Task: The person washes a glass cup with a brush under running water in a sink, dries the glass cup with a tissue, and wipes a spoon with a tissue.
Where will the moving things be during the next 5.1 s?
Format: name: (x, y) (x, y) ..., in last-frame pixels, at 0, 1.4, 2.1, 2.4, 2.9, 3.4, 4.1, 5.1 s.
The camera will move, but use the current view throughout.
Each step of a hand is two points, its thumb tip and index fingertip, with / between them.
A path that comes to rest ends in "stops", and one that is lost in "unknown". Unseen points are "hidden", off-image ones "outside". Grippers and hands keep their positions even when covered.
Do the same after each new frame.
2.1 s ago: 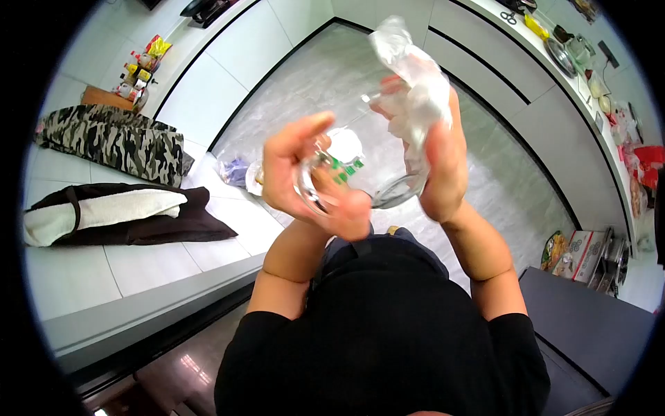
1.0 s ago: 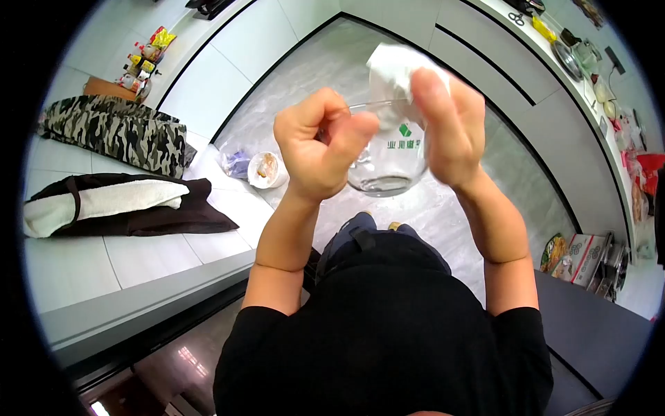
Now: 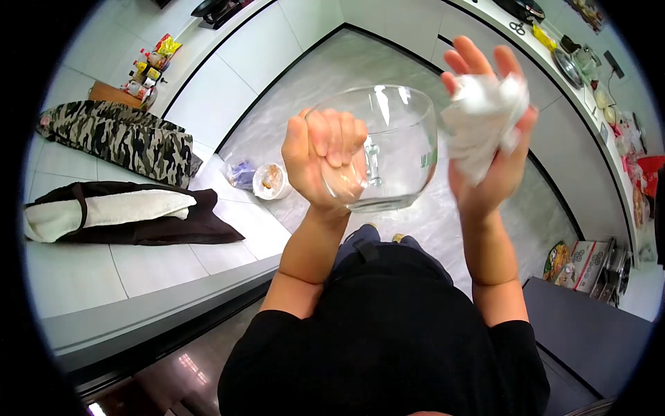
clear glass cup with green logo: (378, 148) (296, 92) (352, 31) outside outside outside outside outside
white tissue: (483, 120) (302, 197) outside outside outside outside outside outside
left hand: (283, 117)/(318, 153) (232, 71)/(257, 98) (310, 10)/(319, 27) outside outside outside outside outside/(183, 4)
right hand: (536, 105)/(487, 46) (317, 200)/(300, 186) outside/(352, 1) outside outside outside outside outside

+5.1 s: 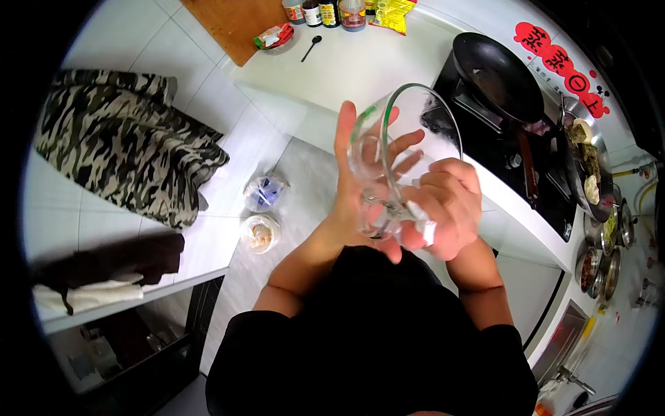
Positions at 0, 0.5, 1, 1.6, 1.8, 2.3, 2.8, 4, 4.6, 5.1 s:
clear glass cup with green logo: (405, 156) (308, 35) (328, 58) (315, 62) (307, 55) (298, 68) (327, 36) stops
white tissue: (423, 224) outside (322, 30) (307, 56) (303, 62) (277, 81) (319, 57) (362, 13) (363, 8) (377, 18)
black spoon: (312, 47) (312, 47) (312, 47) (312, 47) (312, 47) (312, 47) (312, 47) (328, 15) (350, 40) (351, 28)
left hand: (391, 261)/(352, 106) (240, 27)/(300, 10) (289, 39)/(324, 40) (289, 47)/(302, 40) (281, 43)/(294, 34) (271, 52)/(296, 56) (296, 61)/(295, 55) (312, 23)/(310, 24) (339, 43)/(337, 41) (333, 30)/(331, 28)
right hand: (393, 229)/(411, 188) outside (330, 42)/(311, 38) (295, 70)/(289, 66) (294, 58)/(283, 52) (288, 87)/(283, 73) (330, 58)/(327, 53) (348, 18)/(360, 11) (358, 9)/(372, 3) (370, 19)/(374, 20)

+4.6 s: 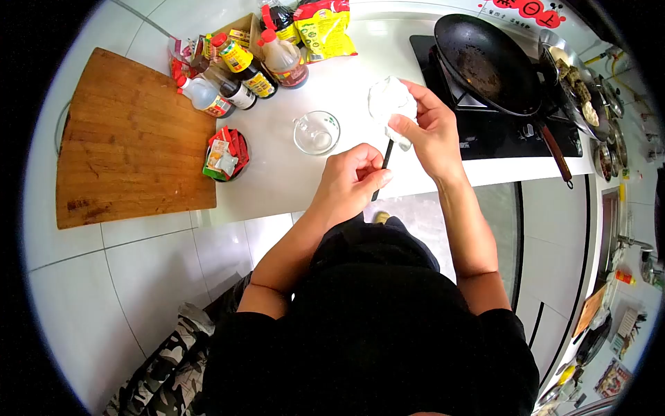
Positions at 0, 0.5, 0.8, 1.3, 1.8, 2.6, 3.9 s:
white tissue: (392, 106) (402, 103) (407, 109) (478, 92) (401, 133) (392, 201) (420, 148)
black spoon: (388, 154) (389, 145) (382, 147) (414, 117) (394, 86) (349, 150) (291, 118)
left hand: (386, 173)/(379, 170) (378, 168)/(371, 164) (370, 173)/(363, 165) (378, 164)/(372, 154) (375, 160)/(367, 155) (314, 120)/(328, 114) (235, 114)/(208, 79)
right hand: (389, 114)/(393, 87) (399, 112)/(395, 104) (402, 122)/(403, 105) (483, 82)/(455, 77) (401, 112)/(368, 109) (391, 194)/(395, 173) (407, 149)/(397, 115)

